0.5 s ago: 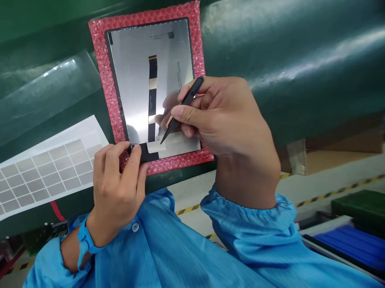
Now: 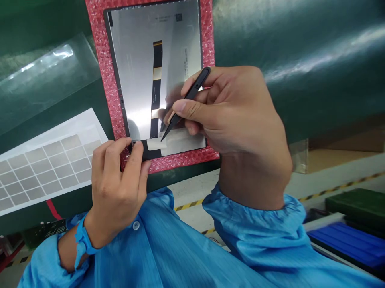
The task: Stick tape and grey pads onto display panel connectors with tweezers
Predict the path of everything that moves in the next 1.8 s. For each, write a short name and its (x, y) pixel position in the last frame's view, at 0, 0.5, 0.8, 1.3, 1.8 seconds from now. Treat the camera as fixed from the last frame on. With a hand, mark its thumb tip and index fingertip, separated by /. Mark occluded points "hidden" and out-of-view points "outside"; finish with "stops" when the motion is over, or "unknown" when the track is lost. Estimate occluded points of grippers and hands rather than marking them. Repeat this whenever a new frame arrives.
left hand: (142, 162)/(140, 144) (142, 163)/(140, 144) (142, 162)/(141, 144) (140, 161)/(146, 140) (139, 161)/(148, 140)
right hand: (157, 104)/(183, 104) (160, 108)/(184, 105) (159, 107)/(185, 105) (162, 106)/(185, 104) (170, 106)/(193, 101)

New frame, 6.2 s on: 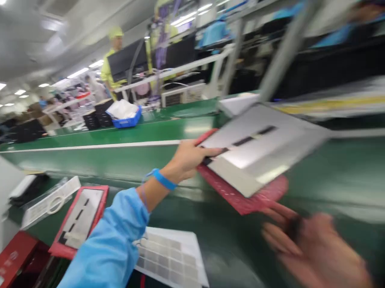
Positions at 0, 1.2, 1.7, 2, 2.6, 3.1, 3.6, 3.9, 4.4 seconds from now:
black tweezers: (294, 228) outside (168, 232) (146, 196) (148, 195) (146, 194) (267, 246) outside outside
display panel on pink bubble wrap: (256, 150) (282, 277) stops
small yellow tape strip: hidden hidden hidden (138, 205) (138, 205) (137, 206) (243, 262) outside outside
left hand: (227, 156)/(223, 143) outside (149, 238)/(152, 243) (132, 210)/(134, 203) (135, 214)/(136, 204) (135, 213)/(135, 203) (142, 213)/(143, 206) outside outside
right hand: (320, 209)/(273, 216) outside (152, 225)/(159, 229) (136, 195)/(144, 196) (140, 196)/(144, 197) (140, 193)/(143, 197) (236, 235)/(257, 245) (283, 274)/outside (287, 278)/outside

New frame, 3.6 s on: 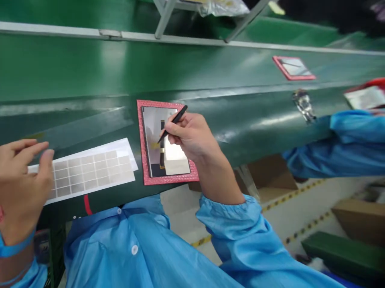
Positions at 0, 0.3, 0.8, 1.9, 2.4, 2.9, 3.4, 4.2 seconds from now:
black tweezers: (173, 124) (188, 140) (192, 142) (193, 142) (195, 142) (198, 141) (202, 142) (194, 148)
small yellow tape strip: (156, 146) (171, 162) (172, 164) (170, 165) (168, 166) (163, 168) stops
left hand: (54, 153)/(54, 143) (152, 176)/(159, 167) (159, 177)/(163, 165) (162, 178)/(169, 166) (162, 178)/(170, 164) (160, 177)/(170, 164) (169, 183)/(174, 164) (178, 204)/(169, 179)
right hand: (156, 126)/(164, 129) (176, 140)/(181, 146) (176, 142)/(183, 151) (174, 145)/(183, 151) (174, 144)/(186, 151) (177, 142)/(191, 150) (184, 141)/(194, 149) (182, 143)/(188, 149)

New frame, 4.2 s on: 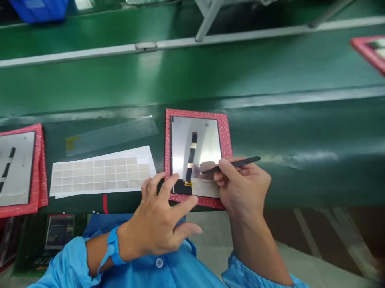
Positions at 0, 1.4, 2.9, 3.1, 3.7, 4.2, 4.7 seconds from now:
black tweezers: (232, 166) (142, 146) (220, 161) stops
grey adhesive pad: hidden (134, 164) (196, 181) stops
left hand: (197, 226)/(191, 195) (132, 176)/(130, 160) (181, 187)/(185, 177) (181, 187)/(185, 178) (180, 187)/(190, 182) (178, 187)/(190, 181) (178, 188)/(187, 178)
right hand: (215, 158)/(223, 165) (132, 148)/(141, 147) (201, 160)/(212, 164) stops

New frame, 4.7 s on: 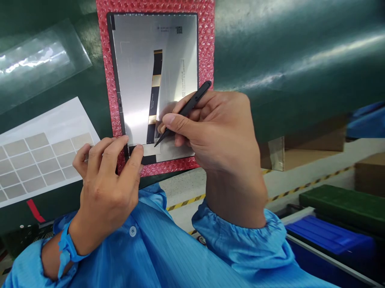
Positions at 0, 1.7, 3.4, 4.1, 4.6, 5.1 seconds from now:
black tweezers: (183, 113) (180, 96) (139, 101) (163, 48) (169, 37) (176, 23)
display panel on pink bubble wrap: (156, 86) (124, 90) outside hidden hidden hidden
left hand: (131, 164)/(140, 149) (110, 75)/(64, 67) unknown
right hand: (155, 116)/(170, 123) (191, 67)/(186, 87) (138, 59)/(149, 84) outside/(144, 55) unknown

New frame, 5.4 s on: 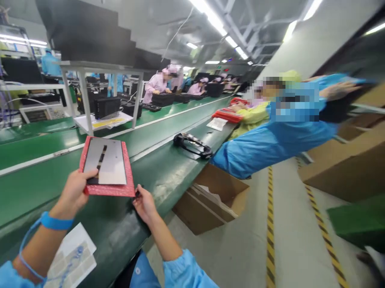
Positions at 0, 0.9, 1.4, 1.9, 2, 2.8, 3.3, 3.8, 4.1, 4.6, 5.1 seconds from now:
black tweezers: (137, 194) (151, 223) (67, 280) (16, 265) (17, 265) (19, 259) (94, 215) (130, 225) (130, 224) stops
display panel on pink bubble wrap: (106, 163) (123, 221) stops
small yellow tape strip: hidden hidden hidden outside outside outside (90, 239) (123, 249) stops
left hand: (101, 172)/(100, 166) (99, 279)/(103, 279) outside outside/(5, 286) outside/(6, 286) outside/(8, 285) outside (115, 268)/(116, 254) (118, 267)/(120, 251) stops
right hand: (138, 183)/(137, 192) (138, 216)/(149, 228) (54, 286)/(63, 286) outside/(16, 263) outside/(19, 261) (9, 261)/(13, 262) (84, 217)/(97, 213) (122, 223)/(131, 221) (122, 220)/(132, 221) stops

